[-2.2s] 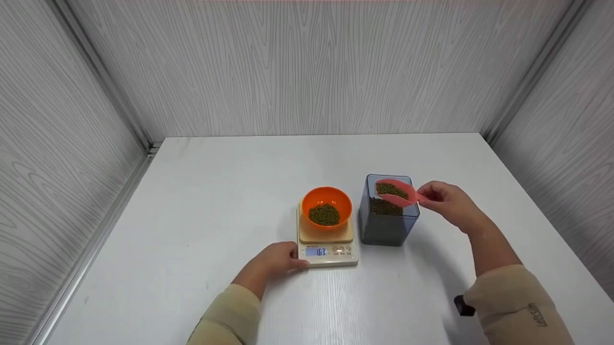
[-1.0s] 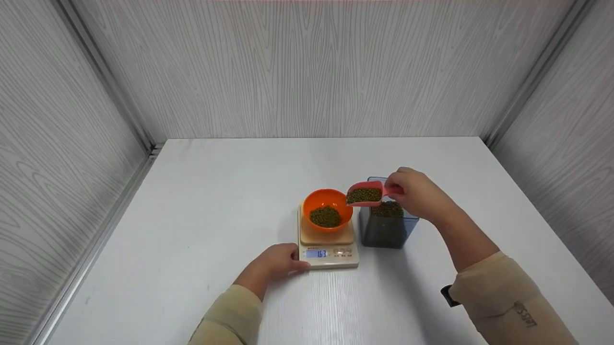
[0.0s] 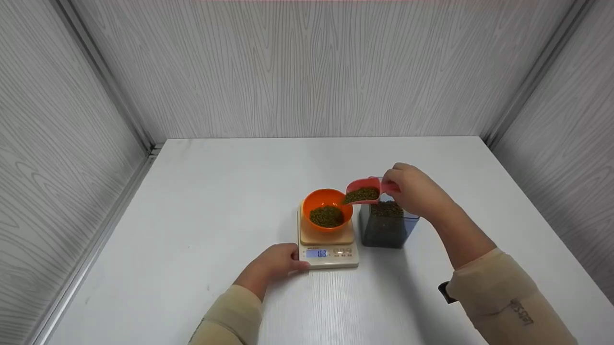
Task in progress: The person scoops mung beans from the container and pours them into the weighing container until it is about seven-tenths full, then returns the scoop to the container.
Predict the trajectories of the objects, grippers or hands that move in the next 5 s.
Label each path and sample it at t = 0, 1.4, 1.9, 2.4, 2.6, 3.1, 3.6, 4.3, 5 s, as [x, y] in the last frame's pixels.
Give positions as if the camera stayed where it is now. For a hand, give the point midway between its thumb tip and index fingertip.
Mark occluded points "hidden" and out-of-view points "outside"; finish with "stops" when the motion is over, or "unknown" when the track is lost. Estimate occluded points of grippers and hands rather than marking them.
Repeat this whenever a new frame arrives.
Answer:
red plastic scoop: [366, 191] [363, 192] [354, 194] [376, 180] [395, 184] [389, 203] [386, 205] stops
right hand: [382, 185] [377, 187] [370, 187] [395, 173] [412, 175] [398, 193] [396, 197] [389, 199] [387, 202]

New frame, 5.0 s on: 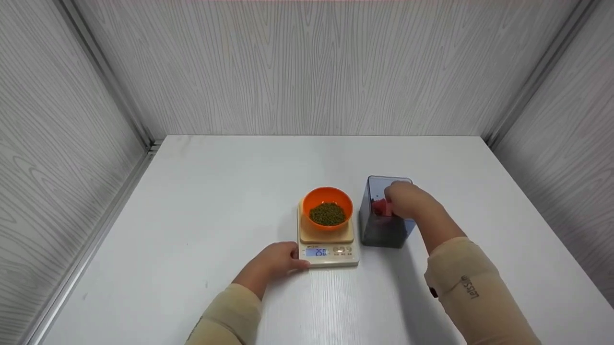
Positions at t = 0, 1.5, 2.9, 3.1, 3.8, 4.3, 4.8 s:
red plastic scoop: [382, 206] [383, 203] [395, 202] [397, 201] [399, 194] [398, 193] [381, 190]
right hand: [387, 201] [392, 198] [411, 197] [413, 196] [412, 196] [412, 194] [398, 189]

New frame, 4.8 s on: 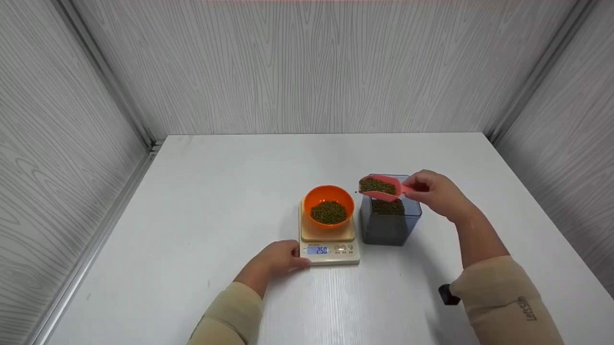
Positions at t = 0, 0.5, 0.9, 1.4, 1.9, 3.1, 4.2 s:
red plastic scoop: [383, 188] [365, 191] [360, 193] [356, 196] [355, 194] [353, 190] [383, 175]
right hand: [399, 186] [380, 188] [375, 187] [372, 190] [369, 188] [366, 184] [399, 165]

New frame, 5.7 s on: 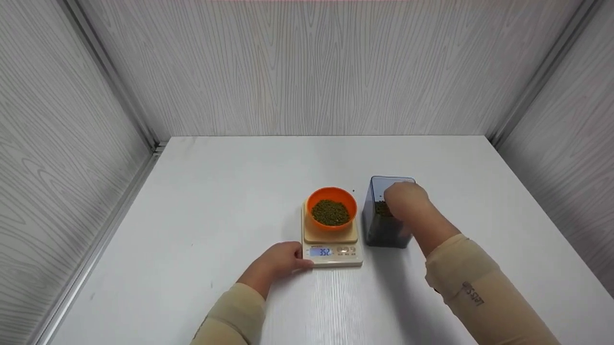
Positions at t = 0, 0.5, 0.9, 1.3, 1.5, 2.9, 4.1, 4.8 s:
red plastic scoop: hidden [402, 220] [399, 219] [396, 217] [394, 215] [386, 211] [383, 205] [388, 208]
right hand: [399, 214] [401, 210] [398, 209] [397, 206] [397, 208] [390, 208] [388, 202] [393, 205]

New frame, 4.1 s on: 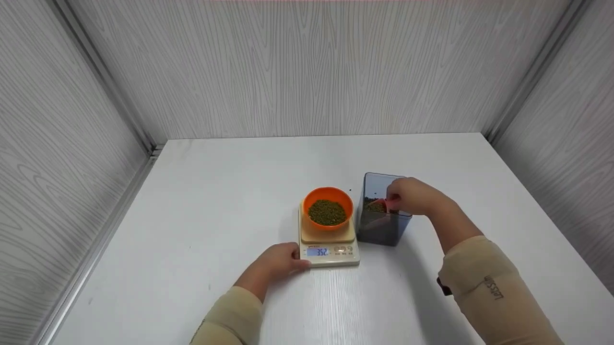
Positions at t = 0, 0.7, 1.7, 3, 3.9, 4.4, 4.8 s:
red plastic scoop: [380, 204] [385, 207] [391, 203] [397, 194] [387, 189] [365, 194] [363, 194]
right hand: [384, 201] [390, 203] [404, 197] [411, 196] [403, 189] [382, 191] [379, 189]

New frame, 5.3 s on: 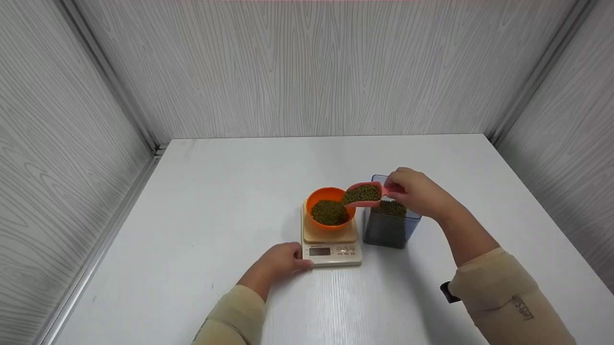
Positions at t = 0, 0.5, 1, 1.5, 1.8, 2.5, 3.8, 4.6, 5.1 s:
red plastic scoop: [366, 195] [366, 194] [368, 192] [368, 191] [367, 192] [366, 189] [359, 189] [356, 187] [353, 188]
right hand: [381, 188] [382, 188] [384, 185] [383, 184] [384, 185] [382, 183] [373, 182] [369, 181] [366, 181]

